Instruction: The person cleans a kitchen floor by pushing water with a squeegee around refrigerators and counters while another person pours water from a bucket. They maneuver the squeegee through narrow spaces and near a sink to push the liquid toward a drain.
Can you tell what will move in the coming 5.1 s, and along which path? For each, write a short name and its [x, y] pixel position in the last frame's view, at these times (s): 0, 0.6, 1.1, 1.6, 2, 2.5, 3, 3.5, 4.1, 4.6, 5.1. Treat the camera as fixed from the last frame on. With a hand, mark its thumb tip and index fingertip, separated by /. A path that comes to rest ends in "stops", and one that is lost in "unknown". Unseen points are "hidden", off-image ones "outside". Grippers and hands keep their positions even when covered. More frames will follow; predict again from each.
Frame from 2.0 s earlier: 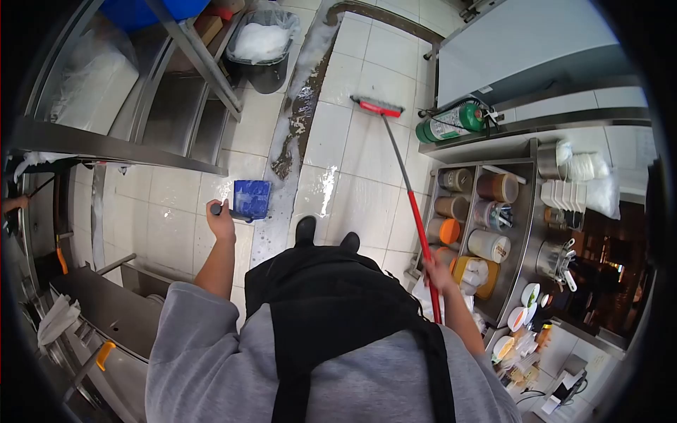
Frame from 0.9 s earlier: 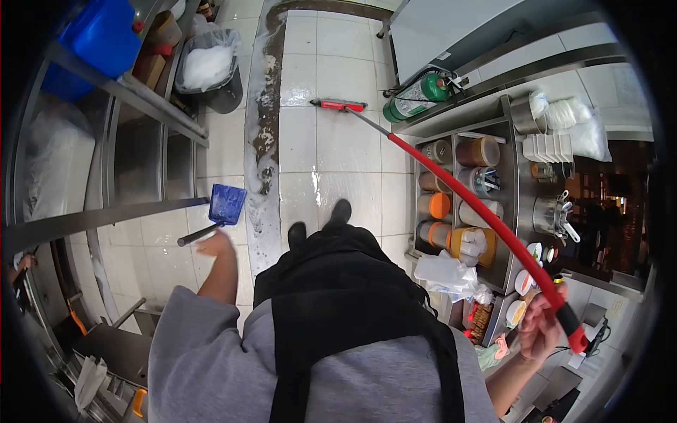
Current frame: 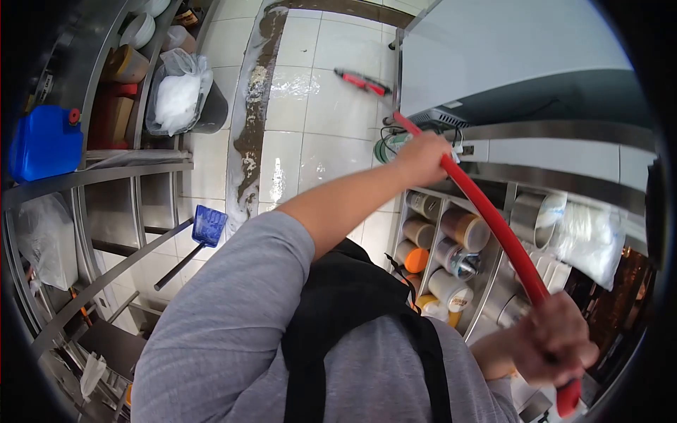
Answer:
red long-handled floor squeegee: [444, 162] [382, 13] outside outside outside hidden hidden hidden hidden outside [576, 31]
left hand: [453, 166]/[441, 162] [409, 45]/[398, 47] [379, 0]/[360, 2] outside outside outside outside outside outside outside [568, 43]/[569, 42]
right hand: [570, 376]/[556, 357] [563, 31]/[562, 66] unknown

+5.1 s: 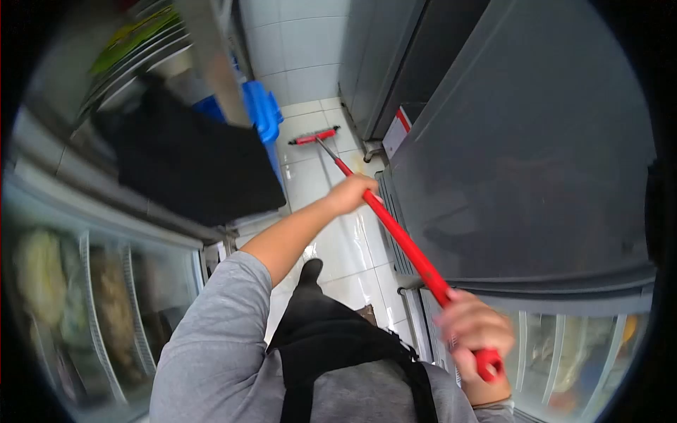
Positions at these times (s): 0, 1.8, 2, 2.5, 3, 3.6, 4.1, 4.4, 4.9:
red long-handled floor squeegee: [372, 201] hidden [375, 128] [351, 134] [362, 115] [409, 211] [414, 263] [374, 172] [389, 180]

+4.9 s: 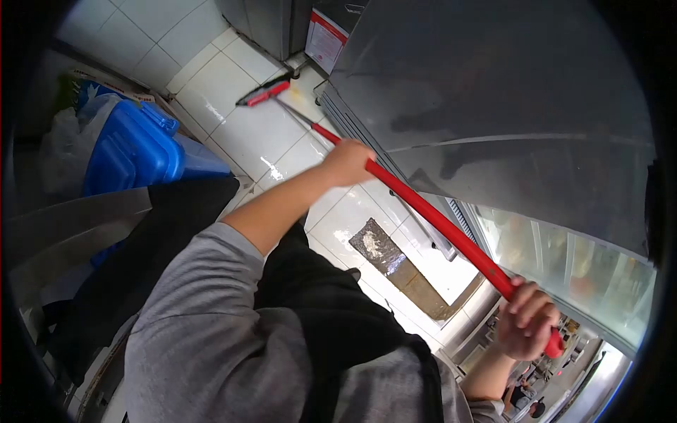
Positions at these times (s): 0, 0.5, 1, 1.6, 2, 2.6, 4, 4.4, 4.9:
red long-handled floor squeegee: [373, 168] [443, 310] [470, 335] [487, 340] [472, 354] [448, 373] [485, 350] [493, 370] [487, 369]
left hand: [374, 169]/[364, 163] [431, 306]/[428, 298] [449, 325]/[452, 318] [473, 313]/[471, 310] unknown

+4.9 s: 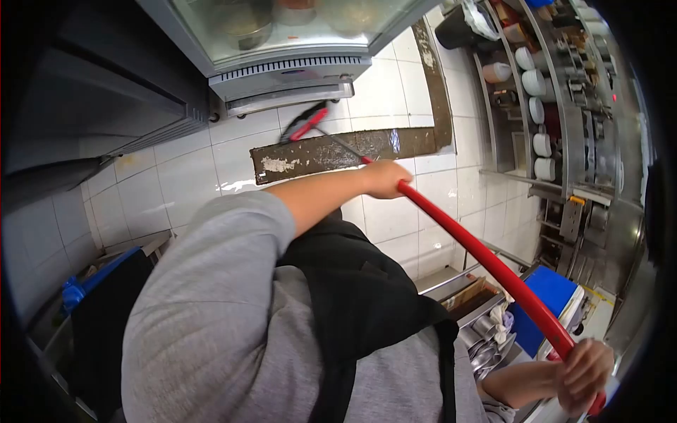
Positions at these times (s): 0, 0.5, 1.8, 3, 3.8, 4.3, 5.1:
red long-handled floor squeegee: [407, 190] [403, 219] [496, 199] [533, 62] [548, 118] [564, 146] [533, 184]
left hand: [407, 191]/[397, 184] [391, 214]/[374, 212] [467, 195]/[459, 197] [513, 79]/[506, 72] [522, 145]/[516, 138] [532, 160]/[528, 154] [478, 174]/[477, 162]
right hand: [585, 393]/[576, 395] [590, 374]/[582, 373] [605, 293]/[602, 299] [625, 148]/[616, 156] unknown

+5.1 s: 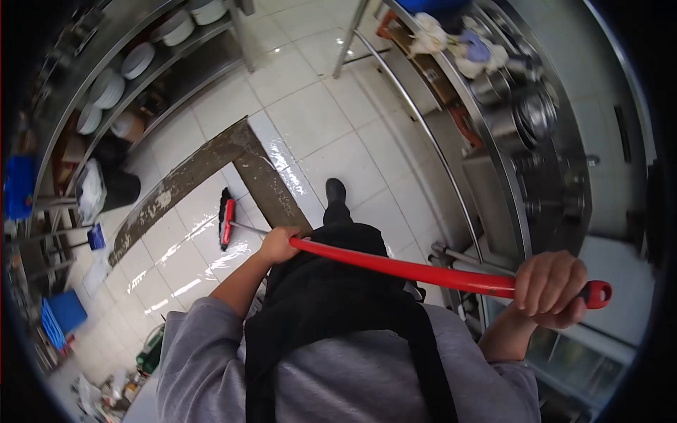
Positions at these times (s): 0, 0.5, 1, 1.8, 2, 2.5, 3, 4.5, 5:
red long-handled floor squeegee: [310, 246] [438, 322] [470, 326] [502, 328] [514, 332] [480, 321] [397, 274] [376, 235] [400, 228]
left hand: [309, 237]/[294, 239] [416, 317]/[411, 304] unknown

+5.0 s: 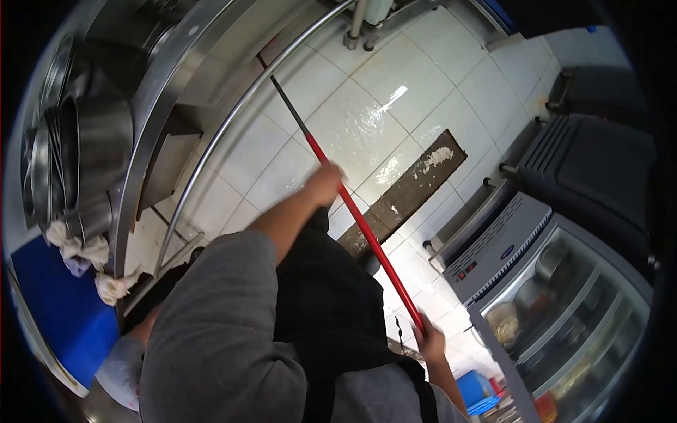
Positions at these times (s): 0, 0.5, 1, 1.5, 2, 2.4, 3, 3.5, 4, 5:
red long-handled floor squeegee: [341, 188] [410, 297] outside outside outside outside outside outside outside outside
left hand: [335, 187]/[338, 181] [409, 251]/[395, 251] [467, 399]/[456, 396] [415, 422]/[415, 421] [317, 392]/[307, 385] [298, 391]/[292, 388] [378, 421]/[374, 416] outside outside outside
right hand: [414, 328]/[421, 313] [479, 407]/[477, 394] unknown

